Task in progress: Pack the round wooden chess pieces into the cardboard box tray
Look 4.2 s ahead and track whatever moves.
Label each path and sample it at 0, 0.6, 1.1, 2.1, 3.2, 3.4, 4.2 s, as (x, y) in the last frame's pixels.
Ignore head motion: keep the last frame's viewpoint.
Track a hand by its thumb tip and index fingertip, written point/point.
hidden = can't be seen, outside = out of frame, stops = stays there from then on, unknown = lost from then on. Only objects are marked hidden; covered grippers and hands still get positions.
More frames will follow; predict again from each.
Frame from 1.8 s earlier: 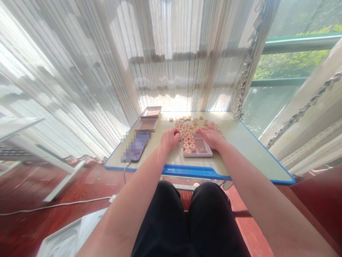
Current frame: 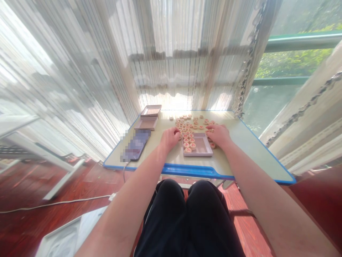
round wooden chess piece with red character: hidden hidden (207, 132) (208, 134) (199, 148) (199, 149) (197, 151)
right hand: (208, 132)/(206, 128) (207, 133)/(208, 130) (206, 133)/(206, 132) (207, 133)/(208, 132) (200, 146)/(200, 148) (201, 147)/(200, 149) (199, 149)/(199, 151)

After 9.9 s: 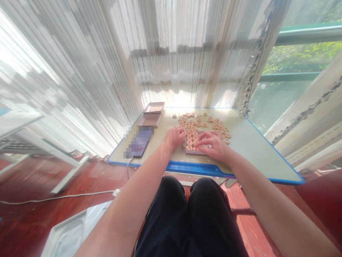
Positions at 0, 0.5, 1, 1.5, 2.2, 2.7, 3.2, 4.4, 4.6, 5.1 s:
round wooden chess piece: hidden hidden hidden hidden hidden hidden hidden (190, 121) (192, 117) (199, 119)
left hand: (182, 133)/(184, 139) (182, 133)/(184, 139) (181, 133)/(184, 137) (188, 120)/(189, 116) (184, 115)/(186, 116) (179, 117)/(182, 117) (183, 126)/(192, 127) (192, 124)/(191, 123) (193, 117)/(191, 117) (200, 120)/(196, 118)
right hand: (199, 146)/(196, 148) (198, 143)/(197, 143) (211, 134)/(205, 132) (220, 118)/(219, 117) (222, 122)/(218, 120) (222, 124)/(218, 122) (219, 124)/(216, 124) (206, 127)/(204, 129) (208, 126)/(206, 127) (208, 123)/(206, 121)

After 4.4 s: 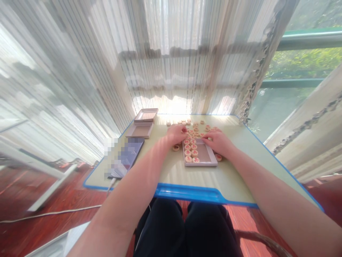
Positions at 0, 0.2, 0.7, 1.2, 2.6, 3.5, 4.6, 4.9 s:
round wooden chess piece: (185, 130) (187, 126) (195, 130) (200, 134) (197, 147) hidden hidden hidden
left hand: (187, 134)/(186, 132) (188, 127)/(187, 126) (196, 132)/(192, 128) (203, 134)/(200, 132) (184, 129)/(184, 132) (179, 124)/(179, 126) (169, 125)/(174, 122) (166, 128)/(169, 125)
right hand: (203, 138)/(201, 139) (205, 136)/(203, 137) (205, 134)/(203, 131) (202, 135)/(200, 131) (196, 154)/(197, 152) (224, 133)/(225, 135) (213, 136)/(209, 133) (212, 137)/(208, 136)

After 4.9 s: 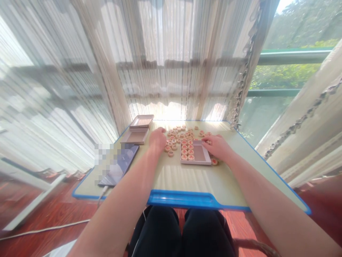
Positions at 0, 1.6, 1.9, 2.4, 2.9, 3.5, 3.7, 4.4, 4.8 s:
round wooden chess piece with dark character: hidden hidden hidden hidden (174, 139) (192, 142) (192, 142) (194, 145) (199, 147)
right hand: (205, 143)/(202, 141) (202, 148)/(198, 146) (200, 144)/(199, 147) (200, 141)/(204, 150) (201, 139)/(200, 146) (196, 144)/(193, 139) (195, 144)/(193, 140) (193, 147)/(192, 144) (197, 149)/(197, 147)

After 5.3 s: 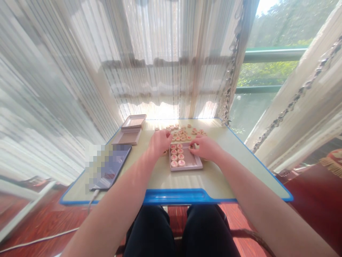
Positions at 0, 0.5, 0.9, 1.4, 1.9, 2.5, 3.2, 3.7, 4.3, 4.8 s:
round wooden chess piece with dark character: hidden hidden hidden (165, 148) (166, 147) (180, 139) (188, 136) (188, 135) (190, 139) (193, 155)
left hand: (171, 135)/(171, 138) (169, 134)/(168, 139) (169, 134)/(168, 139) (161, 151)/(161, 150) (164, 154)/(165, 151) (184, 142)/(178, 139) (189, 141)/(186, 135) (190, 137)/(187, 137) (190, 138)/(187, 141) (168, 124)/(169, 132)
right hand: (191, 148)/(190, 147) (192, 148)/(191, 147) (192, 148)/(190, 147) (191, 147)/(190, 146) (192, 146)/(190, 146) (189, 141)/(186, 139) (191, 135)/(188, 141) (190, 135)/(188, 134) (191, 142)/(186, 138) (193, 157)/(191, 157)

